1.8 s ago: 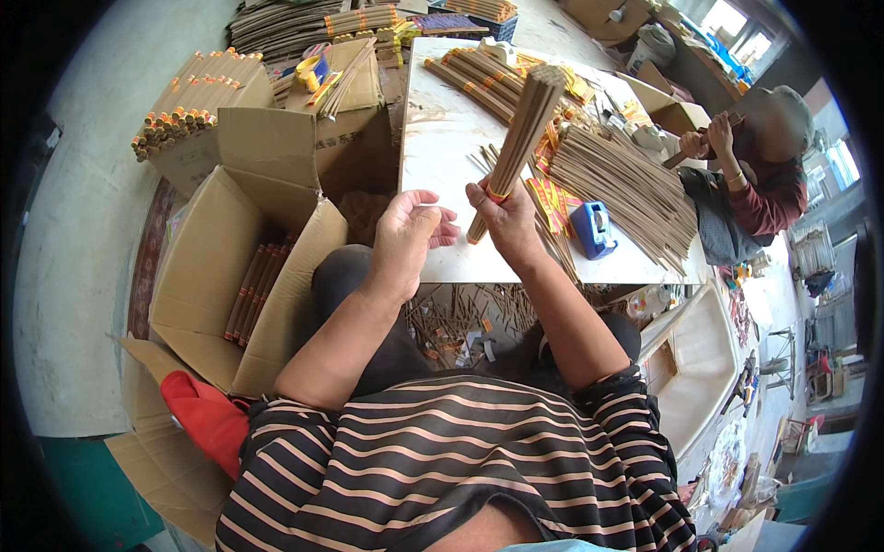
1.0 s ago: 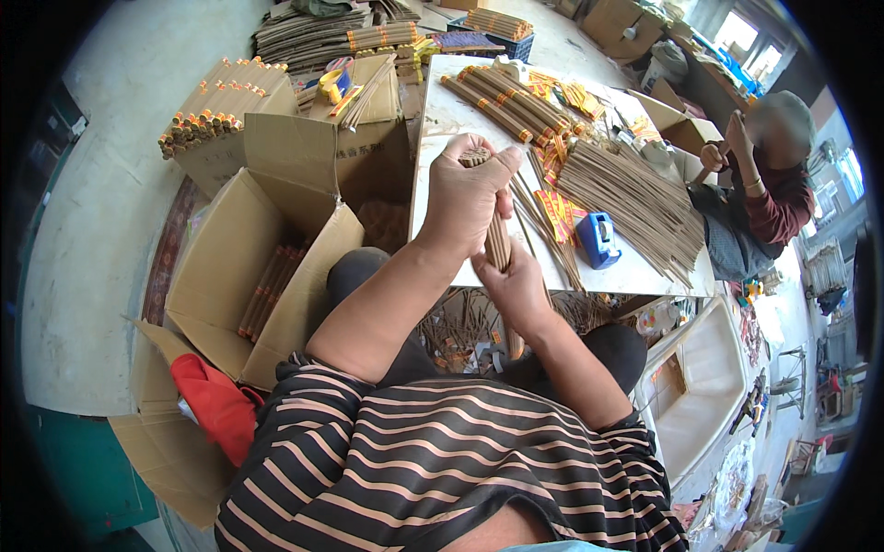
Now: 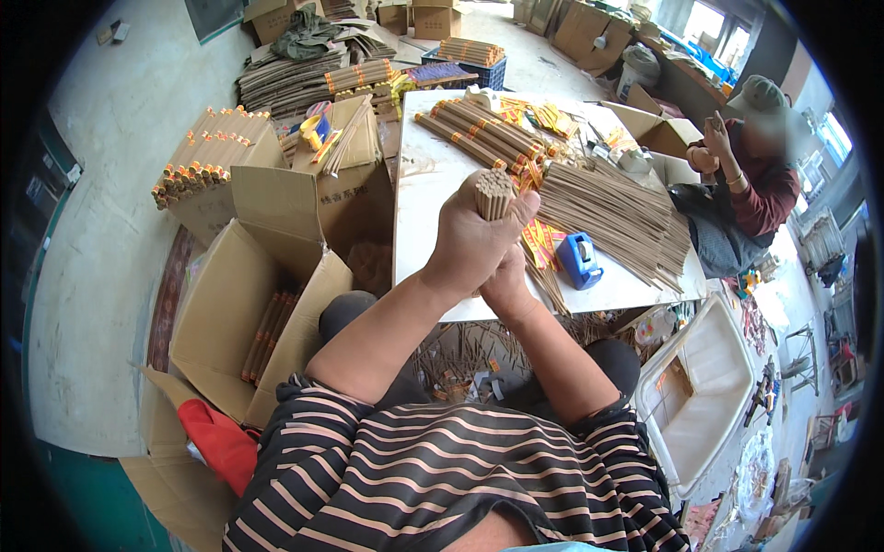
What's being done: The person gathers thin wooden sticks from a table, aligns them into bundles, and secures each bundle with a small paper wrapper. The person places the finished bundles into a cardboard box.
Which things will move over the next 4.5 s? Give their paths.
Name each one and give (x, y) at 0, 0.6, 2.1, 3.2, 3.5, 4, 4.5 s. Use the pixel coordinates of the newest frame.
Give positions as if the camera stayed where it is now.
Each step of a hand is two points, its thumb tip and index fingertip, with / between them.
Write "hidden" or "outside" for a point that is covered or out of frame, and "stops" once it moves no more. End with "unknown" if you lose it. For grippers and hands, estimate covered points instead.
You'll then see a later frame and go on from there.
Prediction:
banded bundle of wooden sticks: (497, 241) (409, 362) (427, 354) (420, 379) (428, 389) (434, 392) (434, 391)
red and yellow paper wrapper: hidden hidden (530, 240) (544, 292) (503, 338) (509, 342) (512, 341)
left hand: (535, 204)/(512, 204) (504, 306)/(490, 298) (478, 319)/(470, 320) (488, 334)/(474, 332) (500, 344)/(495, 332) (500, 335)/(498, 342) (487, 316)/(498, 345)
right hand: (461, 251)/(462, 232) (495, 295)/(505, 248) (524, 237)/(537, 236) (532, 262)/(529, 264) (493, 323)/(497, 329) (494, 328)/(501, 337) (495, 334)/(508, 341)

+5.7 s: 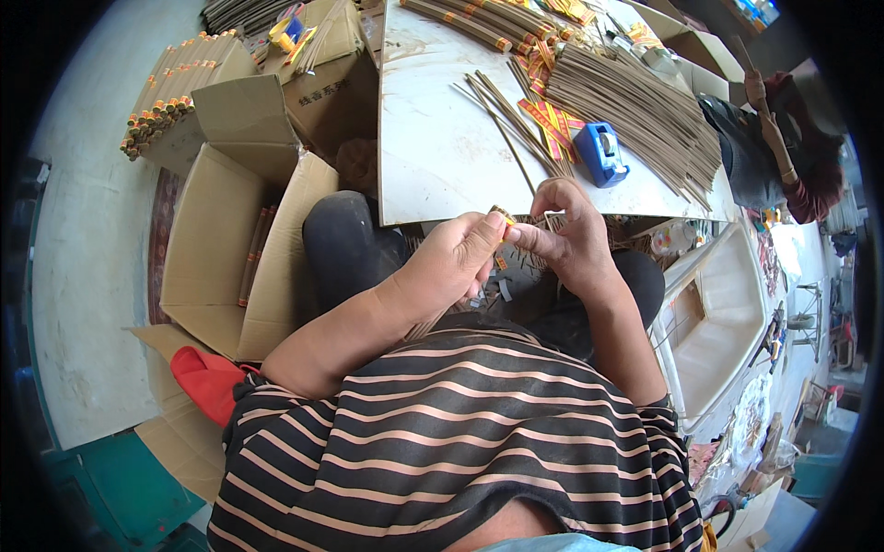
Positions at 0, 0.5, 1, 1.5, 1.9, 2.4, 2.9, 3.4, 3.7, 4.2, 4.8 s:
banded bundle of wooden sticks: (431, 317) (467, 283) (480, 276) (491, 307) (476, 318) (475, 316) (455, 317) (453, 314) (450, 316) (440, 318) (458, 318)
red and yellow paper wrapper: (507, 221) (510, 222) (517, 232) (520, 254) (528, 265) (533, 283) (531, 260) (517, 234) (518, 233) (516, 250) (540, 253)
left hand: (497, 216)/(505, 250) (507, 230)/(495, 205) (509, 235)/(479, 193) (528, 252)/(515, 230) (529, 265)/(546, 244) (516, 242)/(547, 252) (519, 241)/(528, 232) (509, 233)/(517, 244) (504, 230)/(518, 251) (499, 228)/(518, 263) (533, 257)/(531, 279)
right hand: (508, 224)/(536, 217) (510, 239)/(508, 240) (521, 251)/(498, 236) (538, 268)/(522, 260) (538, 275)/(523, 261) (540, 277)/(531, 274) (570, 229)/(555, 232) (514, 255)/(525, 259) (510, 257)/(528, 256) (515, 267)/(519, 237) (526, 285)/(543, 248)

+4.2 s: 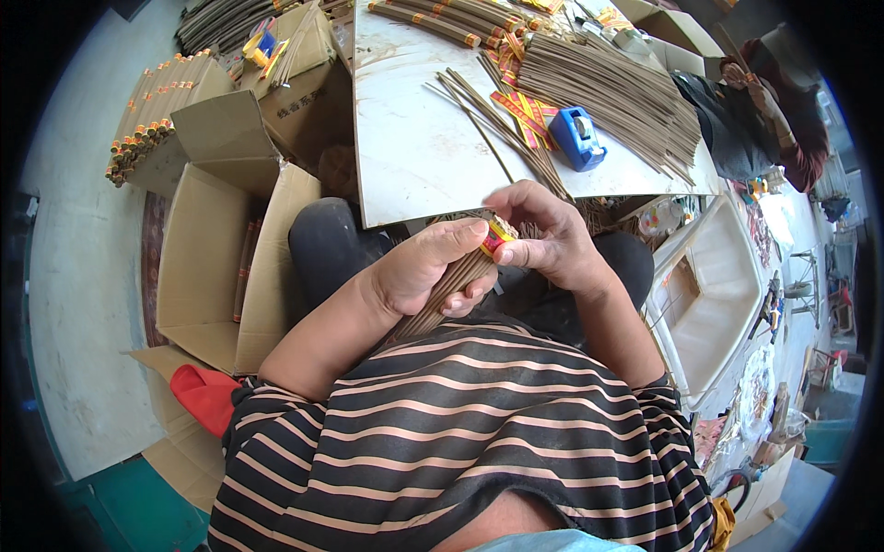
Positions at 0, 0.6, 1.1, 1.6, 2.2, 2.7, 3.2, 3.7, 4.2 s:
banded bundle of wooden sticks: (425, 312) (443, 310) (447, 281) (515, 165) (527, 169) (524, 169) (518, 159) (425, 251) (405, 291)
red and yellow paper wrapper: (496, 237) (520, 239) (531, 193) (576, 86) (573, 93) (574, 93) (571, 76) (518, 134) (507, 171)
piece of clear tape: hidden hidden hidden hidden (593, 170) (590, 169) (603, 171) (571, 164) (523, 181)
left hand: (477, 217)/(499, 251) (513, 242)/(514, 266) (535, 192)/(529, 218) (578, 76)/(575, 97) (581, 82)/(579, 98) (581, 84)/(577, 102) (575, 71)/(571, 90) (535, 149)/(525, 163) (518, 202)/(518, 200)
right hand: (496, 254)/(498, 225) (508, 272)/(523, 234) (576, 158)/(571, 160) (586, 149)/(587, 156) (599, 165)/(595, 173) (593, 168)/(589, 174) (616, 168)/(609, 172) (576, 176)/(578, 179) (525, 190)/(529, 195)

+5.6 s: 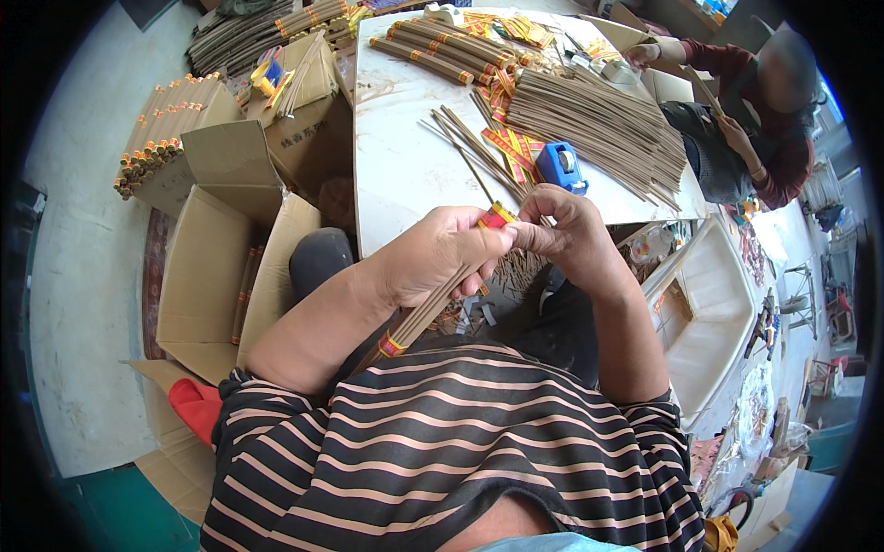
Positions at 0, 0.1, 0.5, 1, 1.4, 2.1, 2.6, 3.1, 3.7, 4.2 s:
banded bundle of wooden sticks: (414, 320) (417, 320) (428, 309) (431, 308) (414, 312) (326, 92) (358, 114) (403, 156) (404, 186) (361, 183)
red and yellow paper wrapper: (496, 218) (502, 217) (499, 221) (501, 220) (499, 214) outside (317, 31) (310, 44) (372, 59) (311, 70)
left hand: (509, 232)/(508, 248) (502, 214)/(510, 243) (484, 193)/(518, 215) (479, 188)/(521, 226) (468, 173)/(516, 188) outside/(291, 4) (338, 26)/(334, 30) (321, 55)/(354, 66) (383, 140)/(414, 154) (338, 142)/(367, 158)
right hand: (500, 238)/(521, 231) (501, 239)/(522, 232) (500, 235)/(514, 218) (505, 235)/(496, 206) (507, 211)/(501, 191) (547, 214)/(542, 206) (534, 223)/(530, 214) (437, 257)/(444, 252) (429, 327)/(394, 207) (403, 335)/(326, 234)

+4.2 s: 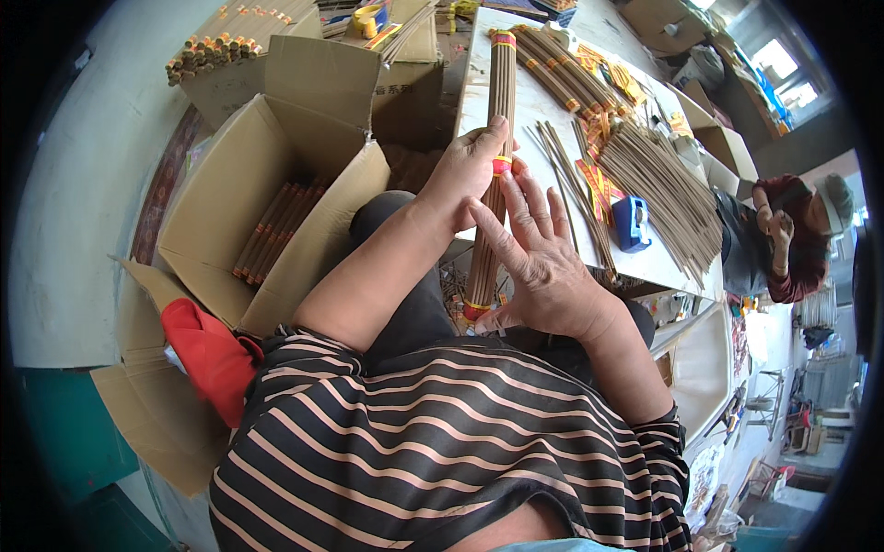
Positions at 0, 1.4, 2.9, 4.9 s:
banded bundle of wooden sticks: (500, 168) (372, 169) (331, 127) (240, 95)
red and yellow paper wrapper: (503, 40) (360, 43) (277, 1) hidden
left hand: (498, 120)/(512, 147) (361, 121)/(390, 143) (353, 109)/(343, 89) outside/(249, 14)
right hand: (488, 327)/(470, 203) (380, 240)/(369, 113) (323, 229)/(344, 182) (324, 173)/(338, 144)

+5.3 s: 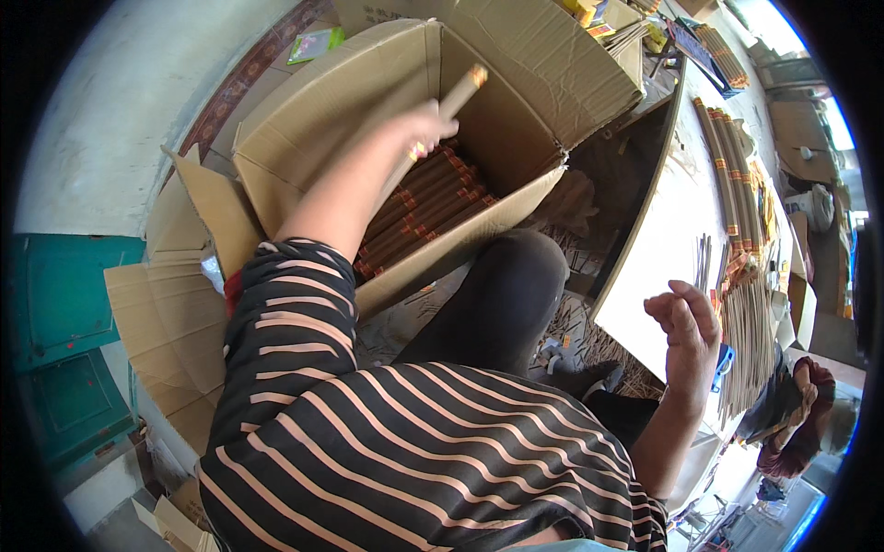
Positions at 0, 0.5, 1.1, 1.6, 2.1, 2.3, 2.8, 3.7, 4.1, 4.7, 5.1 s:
bunch of loose wooden sticks: hidden hidden hidden (716, 336) (716, 336) (716, 336) (720, 334) (721, 331) (727, 330) (693, 303) (740, 240)
left hand: (462, 132)/(445, 127) (428, 221)/(425, 223) (454, 72)/(451, 68) (679, 320)/(673, 297) (689, 325)/(687, 307) (690, 326)/(688, 310) (688, 322)/(686, 310) (690, 320)/(687, 312) (693, 320)/(689, 313) (747, 316)/(744, 299) (789, 314)/(799, 280)
right hand: (678, 302)/(668, 285) (664, 317)/(659, 309) (719, 395)/(725, 390) (714, 371)/(741, 353) (716, 355)/(738, 351) (719, 358)/(733, 354) (726, 362)/(731, 357) (724, 361)/(735, 350) (731, 363)/(740, 355) (703, 342)/(715, 324) (713, 300)/(715, 290)

